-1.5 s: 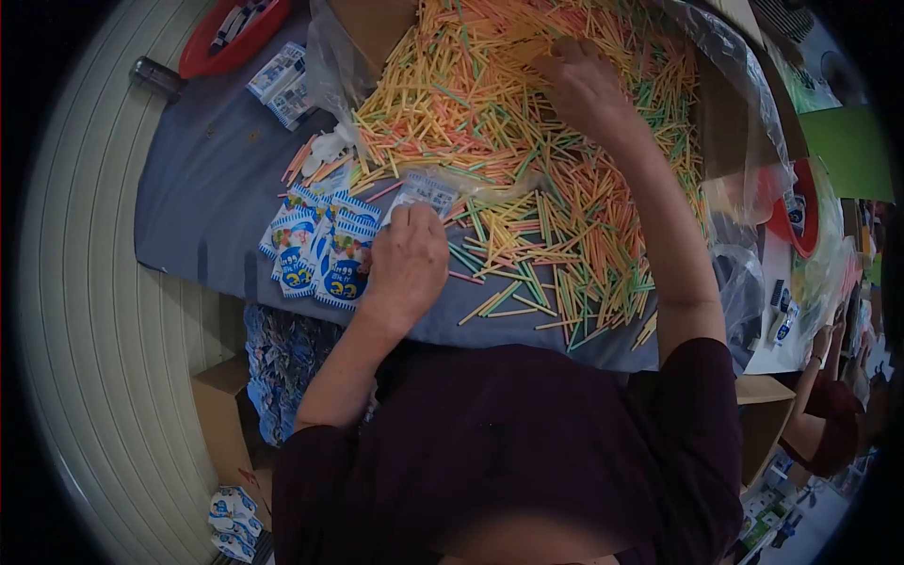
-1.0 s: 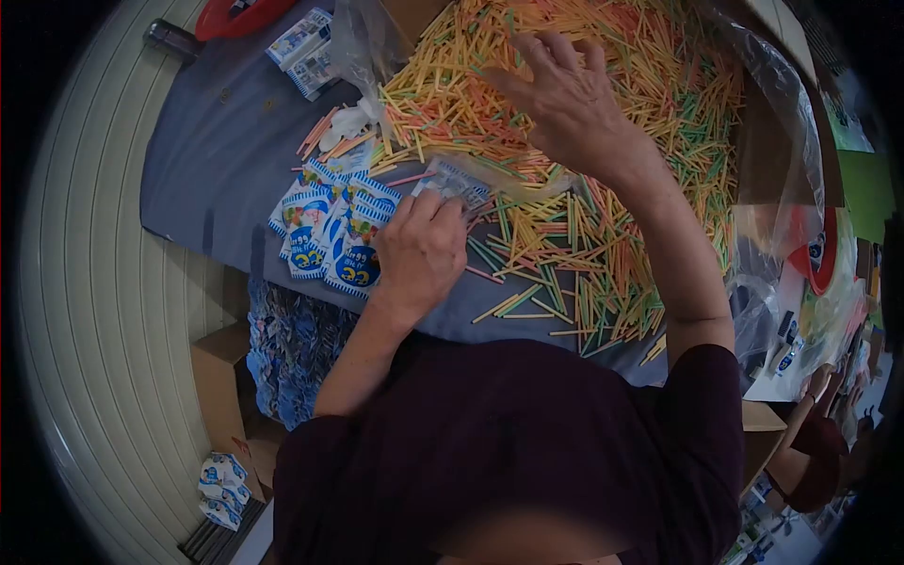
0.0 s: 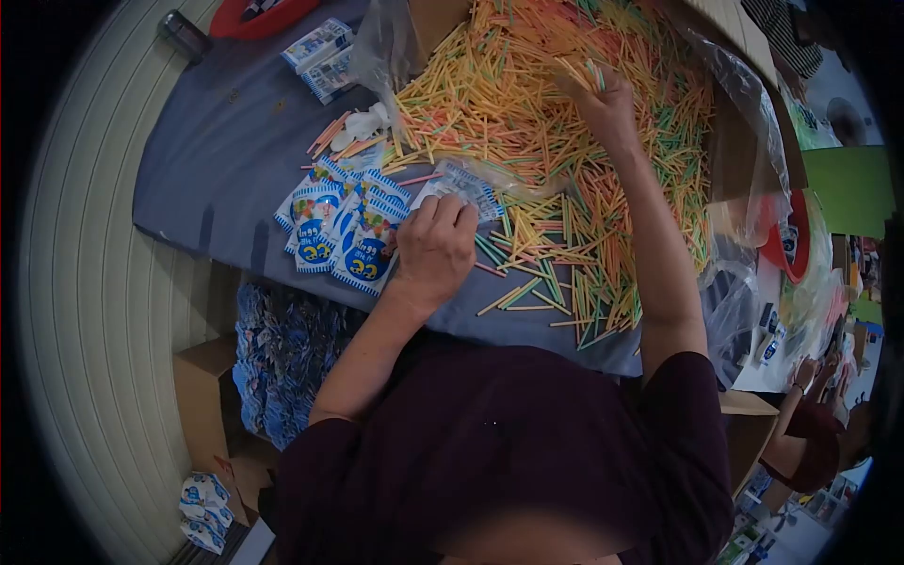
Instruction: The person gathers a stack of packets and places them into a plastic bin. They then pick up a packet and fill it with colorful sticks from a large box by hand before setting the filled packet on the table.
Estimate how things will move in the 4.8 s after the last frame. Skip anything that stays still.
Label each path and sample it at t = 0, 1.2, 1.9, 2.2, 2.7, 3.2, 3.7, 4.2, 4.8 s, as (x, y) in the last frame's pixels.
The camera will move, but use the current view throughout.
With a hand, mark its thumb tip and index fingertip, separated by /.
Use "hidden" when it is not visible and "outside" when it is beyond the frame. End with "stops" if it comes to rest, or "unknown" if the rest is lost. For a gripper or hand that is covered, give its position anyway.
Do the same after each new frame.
blue and white packet: (458, 191) (541, 158) (571, 113) (559, 164) (387, 227) (378, 244) stops
bunch of colorful sticks: (583, 75) (653, 119) hidden hidden hidden hidden hidden hidden hidden
blue and white packet: hidden hidden hidden hidden (466, 193) (473, 193) (486, 201) (494, 218) (540, 148)
bunch of colorful sticks: hidden hidden hidden hidden hidden (587, 119) (616, 83) (673, 105) (673, 122)
left hand: (465, 221)/(466, 220) (537, 177)/(535, 162) (569, 112)/(576, 103) (562, 153)/(563, 146) (446, 222)/(445, 189) (471, 222)/(473, 224) (484, 230)/(487, 228) (486, 227)/(485, 232) (535, 169)/(525, 166)
right hand: (561, 76)/(559, 67) (652, 82)/(575, 84) (632, 49)/(572, 28) (578, 132)/(562, 117) (561, 156)/(547, 112) (608, 132)/(600, 106) (595, 91)/(588, 80) (642, 93)/(615, 91) (688, 92)/(612, 75)

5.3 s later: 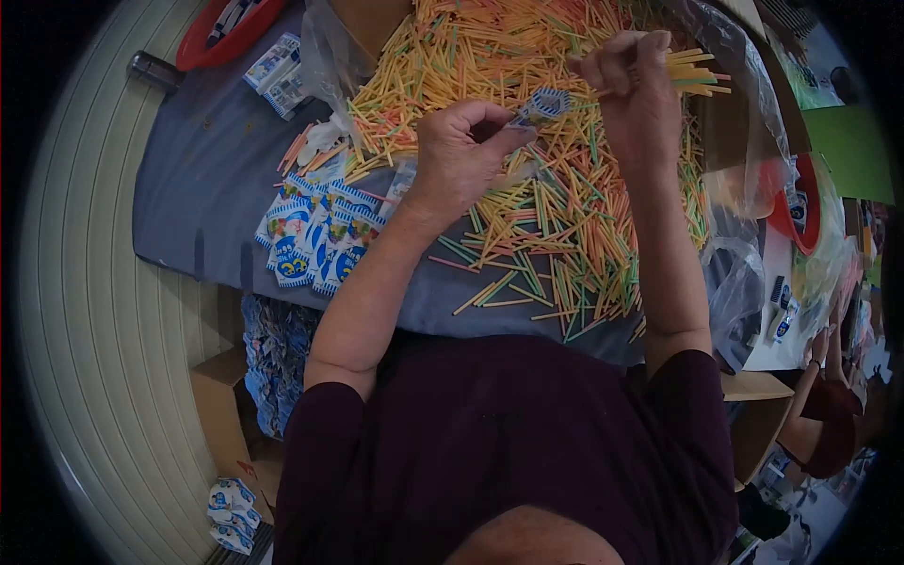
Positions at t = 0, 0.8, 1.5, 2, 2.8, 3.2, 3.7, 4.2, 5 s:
blue and white packet: (534, 113) (532, 93) (526, 97) (525, 107) (477, 196) (452, 214) (466, 216) (484, 216) (461, 219)
bunch of colorful sticks: (675, 73) (589, 76) hidden hidden hidden hidden hidden hidden hidden
green stick: hidden hidden hidden hidden hidden hidden (592, 128) (590, 227) (571, 280)
left hand: (528, 135)/(517, 128) (527, 115)/(523, 107) (526, 111)/(527, 96) (513, 105)/(520, 94) (455, 207)/(464, 181) (447, 217)/(447, 192) (453, 221)/(458, 198) (471, 223)/(479, 194) (470, 228)/(464, 207)
right hand: (648, 47)/(579, 52) (545, 38)/(498, 52) (509, 50)/(478, 67) (537, 90)/(514, 60) (525, 169)/(507, 145) (518, 143)/(513, 138) (565, 133)/(565, 124) (524, 223)/(526, 207) (498, 261)/(497, 244)

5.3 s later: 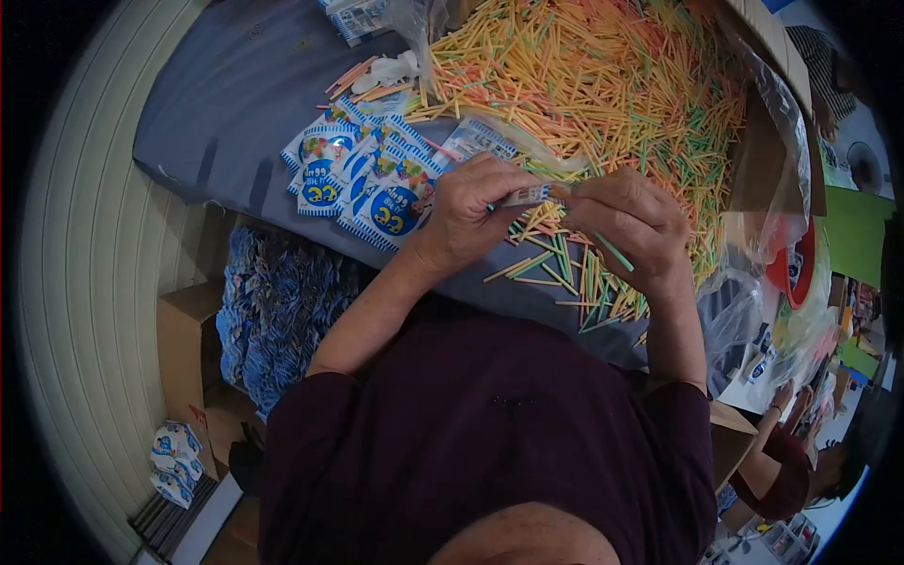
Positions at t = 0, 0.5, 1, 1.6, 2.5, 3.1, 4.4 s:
stack of filled blue and white packets: (360, 169) (360, 169) (360, 169) (366, 175) (334, 179) (286, 158) (326, 144)
blue and white packet: (528, 196) (545, 193) (521, 198) (401, 215) (376, 195) (324, 170) (324, 170)
crumpled white tissue: (387, 72) (387, 72) (387, 72) (387, 72) (387, 72) (387, 72) (412, 67)
left hand: (529, 202)/(539, 180) (537, 204)/(547, 181) (543, 226)/(552, 204) (376, 184)/(354, 159) (313, 190)/(294, 172) (261, 154)/(243, 140) (413, 70)/(394, 65)
right hand: (571, 225)/(573, 207) (583, 192)/(582, 172) (513, 223)/(497, 146) (418, 259)/(411, 228) (380, 217)/(371, 194) (373, 225)/(353, 206) (661, 150)/(664, 145)

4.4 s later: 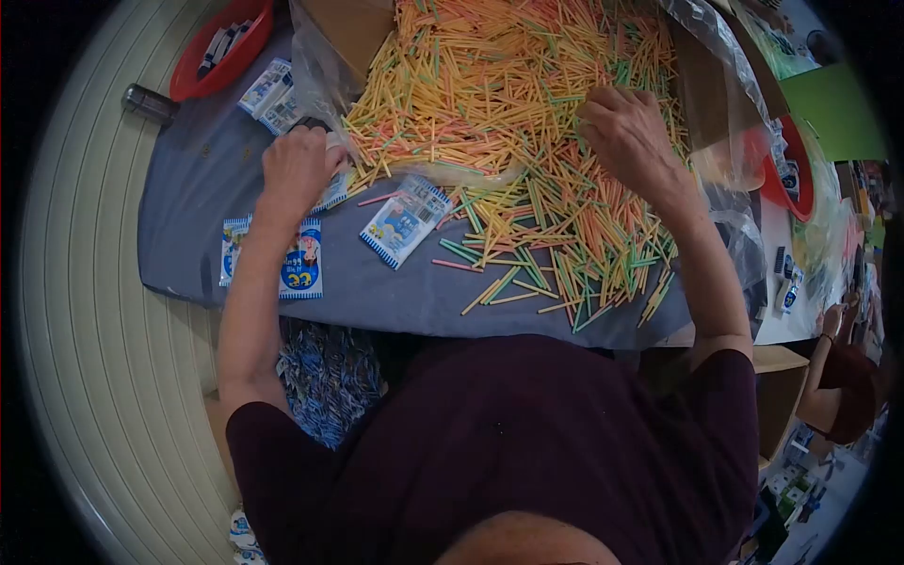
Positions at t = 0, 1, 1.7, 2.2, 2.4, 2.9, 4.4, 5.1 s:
crumpled white tissue: (336, 144) (324, 159) stops
blue and white packet: (405, 220) (412, 194) (412, 199) (410, 204) (405, 204) (446, 167) (500, 148) (302, 257)
bunch of colorful sticks: hidden hidden (526, 22) (576, 25) (598, 27) (584, 72) hidden hidden
left hand: (336, 148)/(320, 149) (416, 221)/(413, 208) (407, 227)/(406, 216) (398, 239)/(400, 225) (394, 237)/(397, 226) (441, 188)/(432, 183) (499, 153)/(499, 136) (410, 231)/(393, 207)
right hand: (587, 124)/(588, 118) (475, 87)/(462, 74) (535, 36)/(523, 21) (536, 34)/(539, 42) (563, 29)/(547, 22) (574, 40)/(502, 65) (510, 137)/(493, 116) (517, 127)/(502, 95)

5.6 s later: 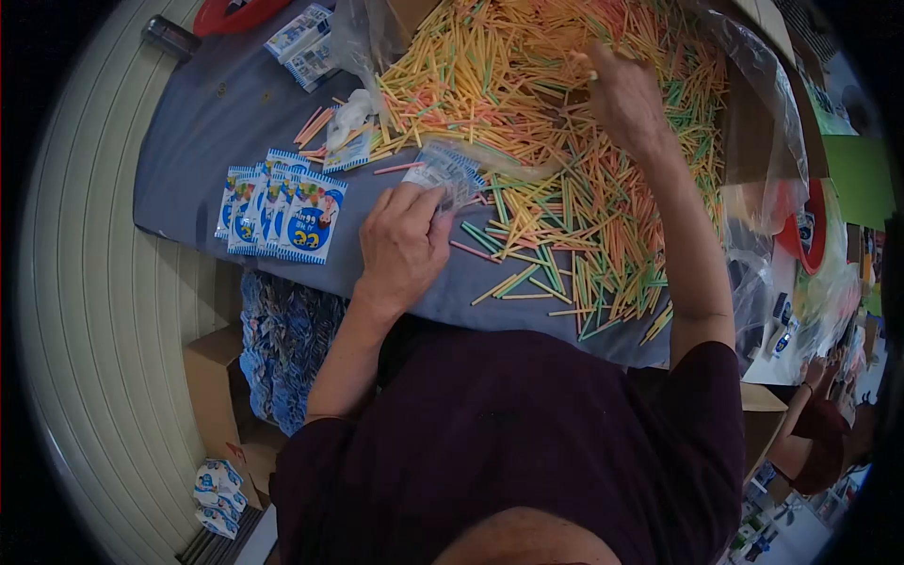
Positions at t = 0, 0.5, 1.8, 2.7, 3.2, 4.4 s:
blue and white packet: (446, 175) (454, 186) (605, 130) (599, 127) (480, 203) (338, 229)
bunch of colorful sticks: (585, 65) (671, 67) (669, 104) (685, 88) hidden hidden
left hand: (441, 211)/(441, 201) (433, 224)/(445, 200) (582, 149)/(583, 129) (599, 151)/(600, 129) (499, 214)/(501, 196) (441, 218)/(443, 197)
right hand: (598, 86)/(584, 68) (688, 45)/(666, 28) (666, 75)/(613, 70) (721, 57)/(646, 11) (518, 212)/(505, 188) (573, 62)/(565, 57)

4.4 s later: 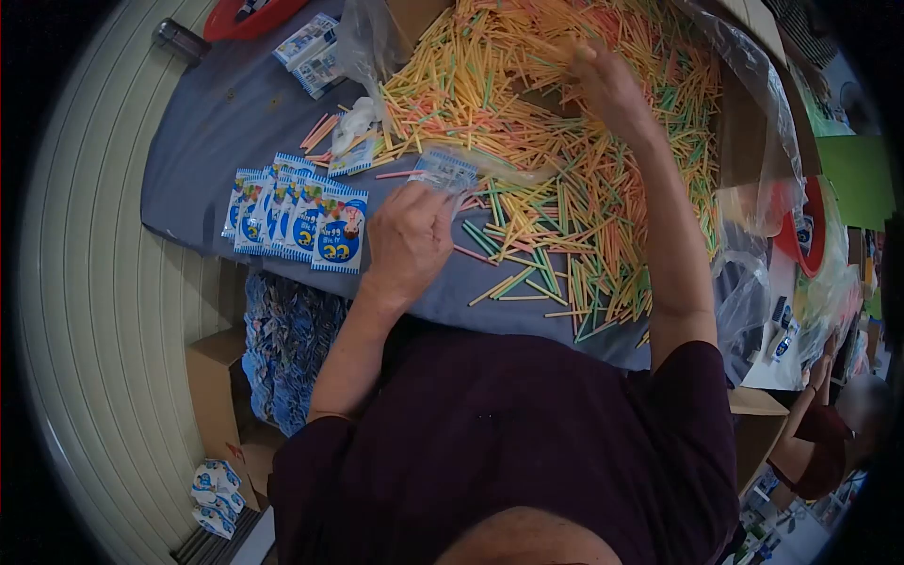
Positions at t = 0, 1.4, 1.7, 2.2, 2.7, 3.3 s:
blue and white packet: (444, 175) (583, 143) (592, 135) (585, 122) (592, 109) (512, 85)
bunch of colorful sticks: (582, 51) (736, 121) (667, 122) (673, 105) (647, 107) hidden
left hand: (440, 220)/(441, 200) (555, 161)/(553, 150) (562, 155)/(560, 142) (558, 144)/(555, 128) (581, 135)/(581, 122) (503, 111)/(499, 92)
right hand: (568, 70)/(560, 66) (748, 100)/(698, 120) (680, 90)/(618, 80) (740, 96)/(660, 52) (611, 70)/(559, 50) (584, 126)/(578, 112)

